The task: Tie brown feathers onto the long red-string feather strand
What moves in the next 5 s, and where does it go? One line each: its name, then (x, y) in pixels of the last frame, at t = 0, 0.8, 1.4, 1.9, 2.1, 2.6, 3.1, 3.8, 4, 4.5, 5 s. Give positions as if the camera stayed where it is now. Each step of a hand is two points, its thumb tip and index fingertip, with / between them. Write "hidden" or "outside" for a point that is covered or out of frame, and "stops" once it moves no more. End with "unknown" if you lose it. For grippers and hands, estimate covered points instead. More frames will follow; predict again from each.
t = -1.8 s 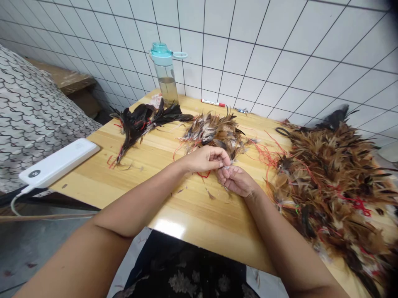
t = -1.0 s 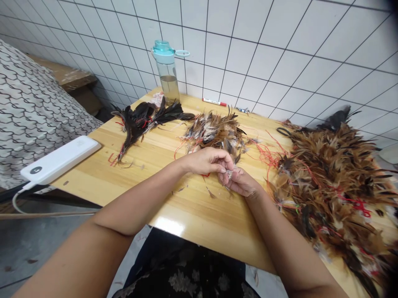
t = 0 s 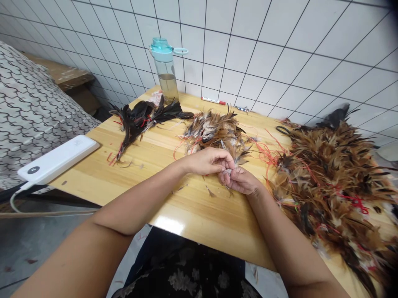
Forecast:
small brown feather bunch: (236, 163) (233, 162) (236, 157) (234, 156) (234, 155) (228, 156) (227, 163) stops
left hand: (226, 172)/(233, 169) (229, 170)/(228, 170) (227, 163)/(229, 159) (232, 161)/(230, 161) (232, 162)/(230, 162) (226, 158)/(224, 155) (225, 164)/(227, 164) (224, 163)/(226, 164) (223, 164)/(226, 163) (223, 161)/(227, 161) (224, 159)/(226, 161)
right hand: (232, 173)/(227, 183) (226, 176)/(221, 175) (227, 166)/(222, 169) (228, 161)/(224, 169) (228, 159)/(224, 168) (232, 156)/(228, 161) (229, 162)/(225, 161) (227, 164)/(222, 162) (227, 163)/(223, 163) (227, 163)/(225, 165) (226, 161)/(225, 158)

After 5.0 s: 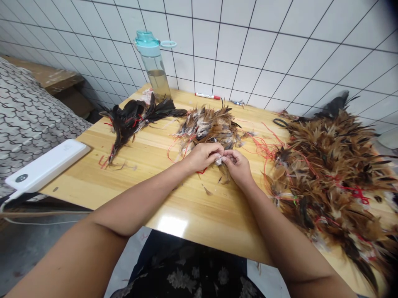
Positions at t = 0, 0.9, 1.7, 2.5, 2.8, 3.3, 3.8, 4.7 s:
small brown feather bunch: (220, 158) (221, 160) (221, 157) (224, 158) (224, 157) (224, 158) (225, 157) (227, 148)
right hand: (222, 158)/(221, 155) (224, 158)/(221, 161) (226, 161)/(227, 162) (226, 162)/(227, 162) (228, 160)/(228, 161) (225, 160)/(229, 162) (229, 160)/(231, 162) (230, 155)/(229, 155)

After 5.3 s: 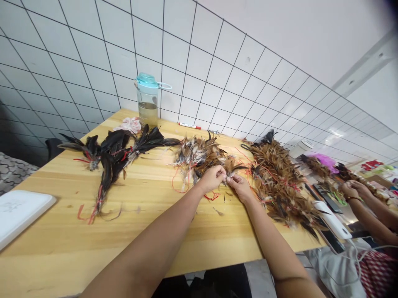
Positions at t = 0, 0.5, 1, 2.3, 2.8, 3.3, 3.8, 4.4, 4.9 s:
small brown feather bunch: (231, 170) (232, 169) (257, 165) (262, 168) hidden hidden hidden hidden hidden
small brown feather bunch: hidden hidden hidden hidden hidden hidden (234, 169) (232, 174) (223, 178)
left hand: (225, 176)/(225, 177) (221, 172)/(221, 172) (221, 172)/(221, 173) (214, 167)/(215, 165) (216, 175)/(221, 177) (215, 170)/(217, 172) (225, 181)/(228, 179) (229, 178)/(229, 178) (221, 180)/(223, 181)
right hand: (226, 180)/(227, 180) (228, 176)/(229, 180) (252, 172)/(250, 172) (251, 176)/(250, 177) (231, 175)/(228, 176) (228, 177)/(225, 177) (236, 173)/(232, 174) (234, 175)/(228, 180) (224, 182)/(221, 180)

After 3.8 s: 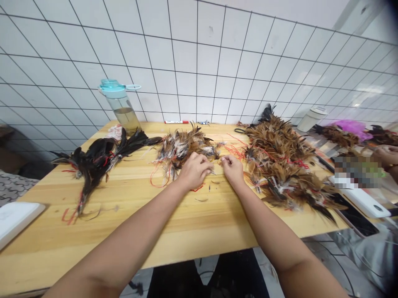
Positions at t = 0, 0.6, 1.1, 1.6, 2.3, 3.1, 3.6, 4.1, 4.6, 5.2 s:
small brown feather bunch: (220, 155) (214, 160) (207, 166) (212, 156) (207, 162) (212, 157) (210, 160) (207, 161) (206, 159) (206, 163)
left hand: (208, 169)/(212, 166) (210, 164)/(211, 164) (204, 168)/(206, 169) (197, 160)/(200, 159) (206, 163)/(206, 164) (193, 161)/(196, 163) (210, 166)/(204, 165) (210, 169)/(204, 167) stops
right hand: (222, 158)/(220, 161) (216, 160)/(213, 167) (207, 170)/(208, 169) (213, 162)/(209, 166) (204, 168)/(203, 173) (211, 163)/(208, 167) (209, 164)/(205, 169) (205, 167)/(203, 171) (204, 168)/(203, 167) (202, 170)/(202, 171)

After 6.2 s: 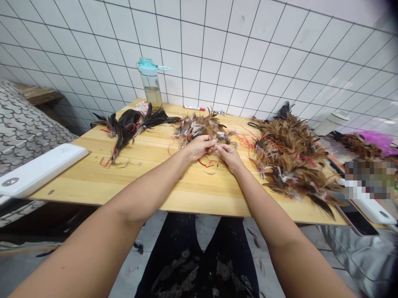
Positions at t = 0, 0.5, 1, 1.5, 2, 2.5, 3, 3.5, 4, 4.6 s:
small brown feather bunch: (218, 142) (220, 141) (219, 142) (227, 138) (225, 139) (219, 142) (242, 135) (234, 136) stops
left hand: (220, 141)/(212, 143) (221, 144)/(214, 144) (217, 142)/(214, 143) (200, 156)/(201, 154) (213, 140)/(210, 140) (219, 145)/(216, 145) (214, 141)/(216, 143) (219, 141)/(218, 144) (225, 139)/(224, 143) (224, 134)/(226, 134)
right hand: (216, 145)/(213, 151) (217, 146)/(214, 151) (216, 146)/(215, 151) (225, 142)/(222, 147) (223, 144)/(220, 147) (216, 147)/(214, 149) (238, 138)/(234, 141) (233, 140)/(229, 144) stops

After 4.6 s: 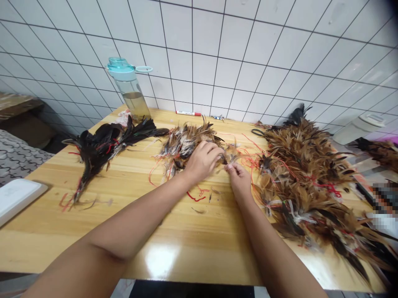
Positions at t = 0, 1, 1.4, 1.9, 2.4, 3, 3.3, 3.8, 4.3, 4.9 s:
small brown feather bunch: (231, 156) (239, 156) (231, 158) (228, 161) (238, 155) (226, 161) (225, 160) (251, 153) (255, 153) (244, 156)
left hand: (219, 157)/(222, 155) (217, 160)/(219, 163) (222, 164)/(220, 163) (224, 165)/(220, 163) (212, 153)/(215, 151) (226, 167)/(220, 170) (225, 167)/(218, 170) (218, 159)/(221, 159) (235, 161)/(234, 162) (237, 161)/(234, 161)
right hand: (228, 165)/(226, 168) (234, 163)/(230, 165) (228, 166)/(225, 170) (223, 169)/(221, 172) (233, 163)/(230, 167) (221, 171)/(218, 176) (220, 170)/(218, 174) (245, 160)/(240, 163) (250, 159)/(245, 163) (242, 163)/(238, 167)

